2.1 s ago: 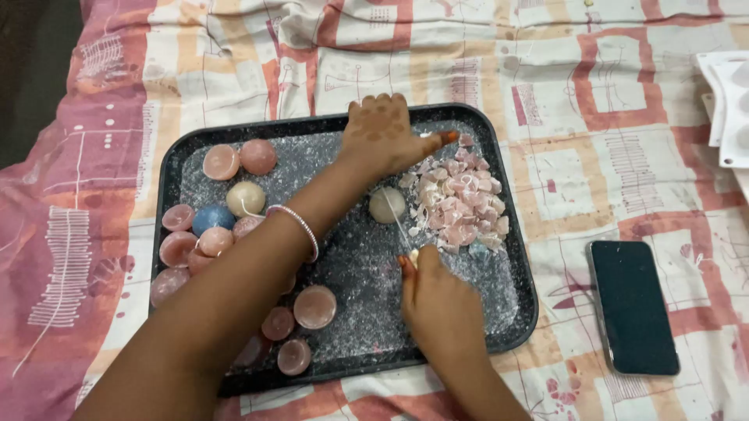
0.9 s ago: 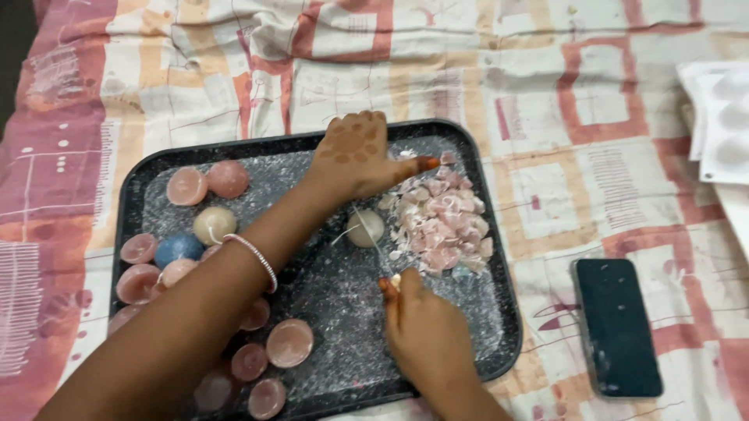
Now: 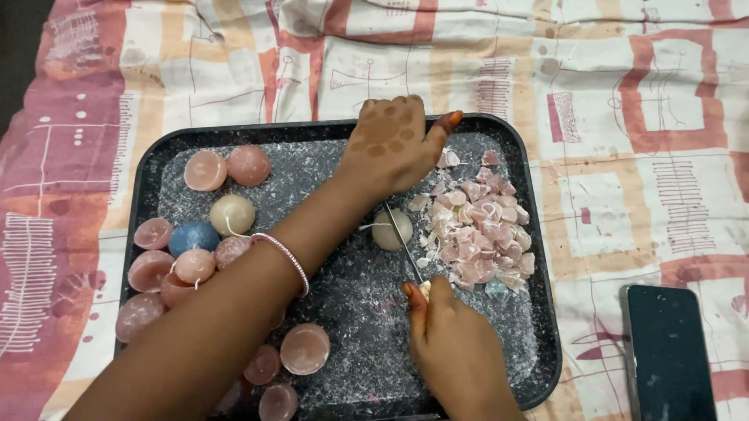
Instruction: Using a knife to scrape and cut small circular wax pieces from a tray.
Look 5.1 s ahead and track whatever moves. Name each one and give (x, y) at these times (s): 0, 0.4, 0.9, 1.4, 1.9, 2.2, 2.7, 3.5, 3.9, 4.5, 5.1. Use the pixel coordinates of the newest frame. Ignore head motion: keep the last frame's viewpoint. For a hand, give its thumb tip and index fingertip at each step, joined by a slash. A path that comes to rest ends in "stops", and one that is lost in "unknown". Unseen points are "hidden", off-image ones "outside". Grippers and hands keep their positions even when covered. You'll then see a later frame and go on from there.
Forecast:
steel knife with pale handle: (412, 261) (414, 257) (415, 249) (423, 246) (556, 284) (486, 169) (443, 193) (415, 226) (408, 230) (409, 212) (424, 199)
off-white wax cup with wick: (392, 229) (392, 229) (392, 229) (392, 229) (420, 217) (423, 198) (396, 203) (388, 221) (395, 232) (390, 214) (395, 205)
left hand: (447, 116)/(411, 129) (446, 112)/(418, 124) (470, 125)/(421, 116) (314, 44)/(488, 83) (418, 248)/(429, 199) (443, 225)/(402, 175) (370, 170)/(395, 228) (372, 195)/(399, 202) (394, 210)/(410, 222) (379, 191)/(405, 196) (416, 218)/(422, 203)
right hand: (412, 291)/(432, 303) (413, 286)/(436, 299) (414, 272)/(432, 288) (418, 270)/(431, 279) (561, 296)/(520, 317) (486, 192)/(465, 187) (456, 209)/(438, 207) (363, 293)/(438, 261) (359, 301)/(434, 259) (363, 276)/(425, 245) (385, 249)/(436, 235)

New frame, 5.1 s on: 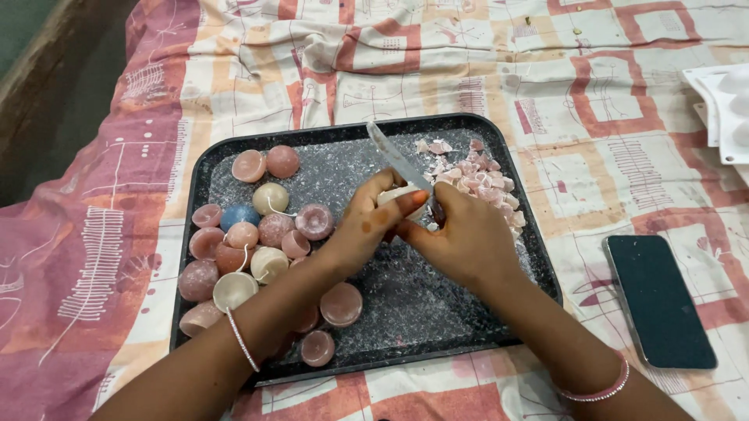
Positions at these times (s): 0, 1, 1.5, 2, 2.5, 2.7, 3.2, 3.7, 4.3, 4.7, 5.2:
steel knife with pale handle: (421, 185) (405, 199) (407, 193) (412, 202) (412, 216) (416, 219) (411, 226) (380, 187) (412, 179) (413, 179) (422, 173)
off-white wax cup with wick: (399, 196) (400, 214) (388, 208) (393, 213) (391, 214) (396, 208) (392, 215) (392, 215) (401, 191) (402, 194) (403, 179)
left hand: (417, 195)/(420, 193) (412, 216)/(419, 229) (412, 208)/(413, 204) (395, 150)/(422, 166) (375, 136)/(379, 185) (368, 134)/(377, 186) (353, 133)/(373, 191) (359, 140)/(365, 189) (435, 185)/(436, 168) (434, 180)/(436, 174) (429, 177)/(418, 166)
right hand: (395, 225)/(434, 216) (393, 251)/(428, 232) (395, 240)/(421, 217) (391, 236)/(411, 227) (384, 230)/(408, 229) (390, 225)/(412, 230) (382, 232)/(407, 222) (382, 228)/(404, 222) (409, 221)/(438, 210) (402, 228)/(432, 210) (416, 206)/(424, 198)

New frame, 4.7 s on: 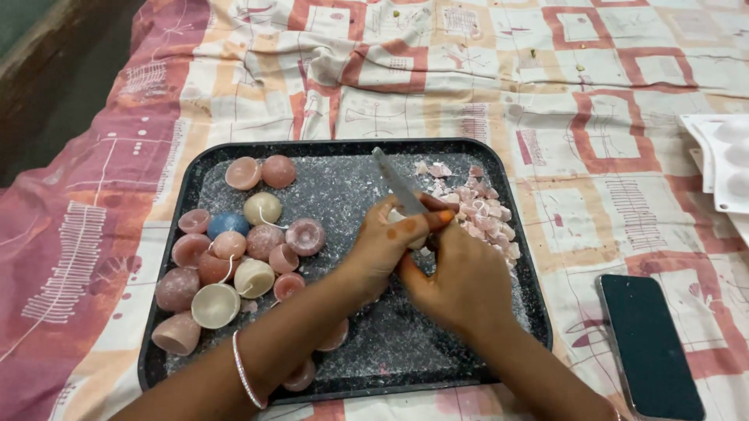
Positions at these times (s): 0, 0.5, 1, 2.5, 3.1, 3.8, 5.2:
steel knife with pale handle: (418, 210) (428, 205) (466, 181) (430, 223) (424, 227) (425, 217) (397, 249)
off-white wax cup with wick: (405, 223) (409, 209) (404, 199) (403, 234) (416, 253) (405, 239) (379, 255)
left hand: (440, 215)/(441, 207) (435, 211)/(423, 197) (411, 203)/(416, 180) (384, 204)/(406, 197) (413, 222)/(434, 237) (381, 210)/(408, 211) (323, 167)/(357, 219)
right hand: (403, 258)/(433, 242) (419, 238)/(427, 230) (470, 188)/(466, 215) (392, 269)/(438, 249) (392, 285)/(432, 251) (393, 264)/(429, 251) (370, 275)/(404, 251)

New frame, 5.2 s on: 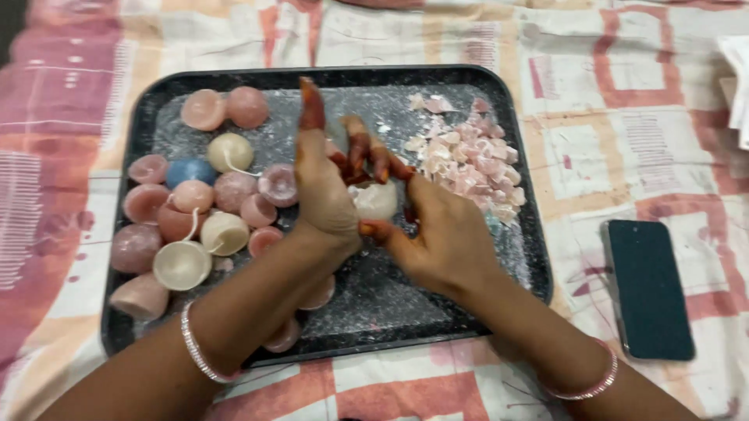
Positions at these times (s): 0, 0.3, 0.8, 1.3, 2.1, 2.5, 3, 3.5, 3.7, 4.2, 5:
steel knife with pale handle: (396, 193) (390, 195) (401, 191) (410, 156) (422, 167) (440, 154) (458, 140) (447, 162) (433, 165) (421, 174) (423, 152)
off-white wax cup with wick: (374, 201) (368, 211) (384, 202) (408, 177) (398, 171) (405, 167) (411, 160) (415, 175) (412, 182) (414, 194) (411, 174)
left hand: (297, 94)/(346, 160) (298, 100)/(348, 160) (298, 94)/(337, 163) (412, 109)/(420, 125) (418, 167)/(433, 136) (400, 172)/(421, 118) (389, 129)/(411, 131) (387, 143)/(408, 135) (390, 158)/(418, 169) (391, 171)/(417, 189) (377, 121)/(410, 130)
right hand: (366, 225)/(404, 193) (357, 237)/(390, 192) (370, 219)/(404, 209) (392, 205)/(430, 191) (394, 201)/(406, 185) (431, 187)/(427, 174) (433, 164)/(447, 165) (402, 216)/(457, 196) (393, 221)/(451, 198) (390, 225)/(439, 208) (401, 199)/(421, 196)

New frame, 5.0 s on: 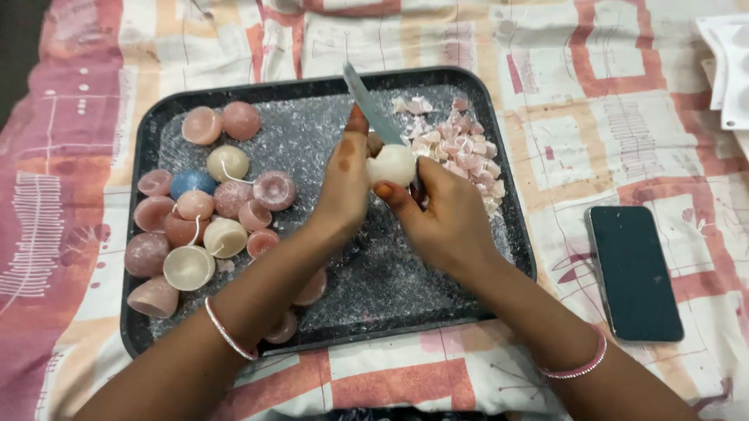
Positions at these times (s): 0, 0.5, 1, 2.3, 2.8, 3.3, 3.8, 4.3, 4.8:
steel knife with pale handle: (398, 143) (384, 176) (379, 175) (329, 135) (337, 135) (375, 130) (381, 142) (423, 136) (434, 125)
off-white wax cup with wick: (392, 166) (368, 179) (369, 181) (362, 174) (366, 171) (392, 156) (390, 166) (397, 148) (404, 140)
left hand: (355, 115)/(390, 124) (299, 79)/(346, 146) (276, 82)/(333, 149) (296, 93)/(335, 144) (294, 92)/(341, 145) (404, 121)/(394, 106) (400, 143)/(406, 130) (379, 108)/(408, 106) (389, 111)/(403, 127)
right hand: (376, 187)/(400, 186) (357, 202)/(389, 190) (356, 198)/(386, 200) (367, 190)/(367, 204) (370, 189)/(390, 217) (379, 176)/(415, 173) (382, 186)/(398, 190) (409, 147)/(413, 174) (402, 159)/(418, 144)

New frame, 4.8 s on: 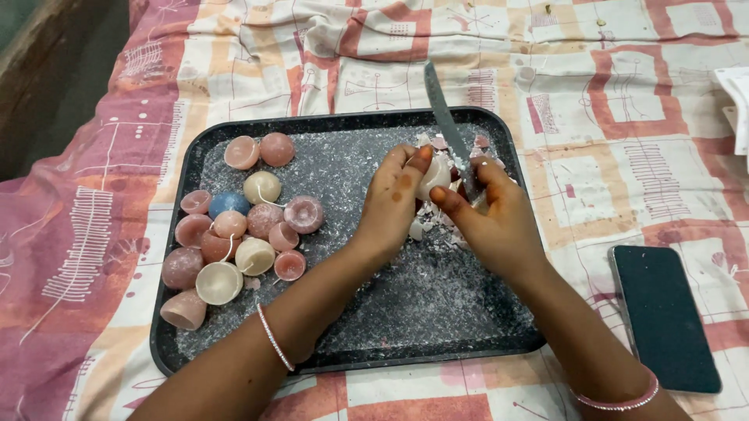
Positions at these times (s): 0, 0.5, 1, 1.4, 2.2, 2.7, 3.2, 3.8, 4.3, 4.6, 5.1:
steel knife with pale handle: (465, 164) (456, 177) (442, 183) (446, 181) (423, 207) (400, 190) (399, 202) (414, 198) (410, 198) (414, 201) (462, 190)
off-white wax cup with wick: (434, 175) (431, 193) (427, 206) (420, 203) (411, 220) (407, 217) (404, 221) (415, 216) (404, 211) (406, 201) (408, 205)
left hand: (422, 150)/(433, 164) (411, 171)/(428, 157) (410, 188)/(429, 196) (398, 180)/(418, 175) (347, 141)/(387, 193) (340, 142)/(385, 187) (370, 143)/(390, 143) (429, 192)/(433, 171) (411, 187)/(417, 162) (402, 173)/(414, 172) (410, 188)/(439, 137)
right hand: (434, 194)/(448, 180) (414, 224)/(459, 204) (411, 231)/(458, 213) (411, 228)/(448, 218) (402, 240)/(426, 221) (397, 232)/(420, 223) (391, 235)/(413, 231) (407, 235)/(426, 228) (401, 227)/(422, 232) (403, 219)/(426, 232) (444, 189)/(447, 206)

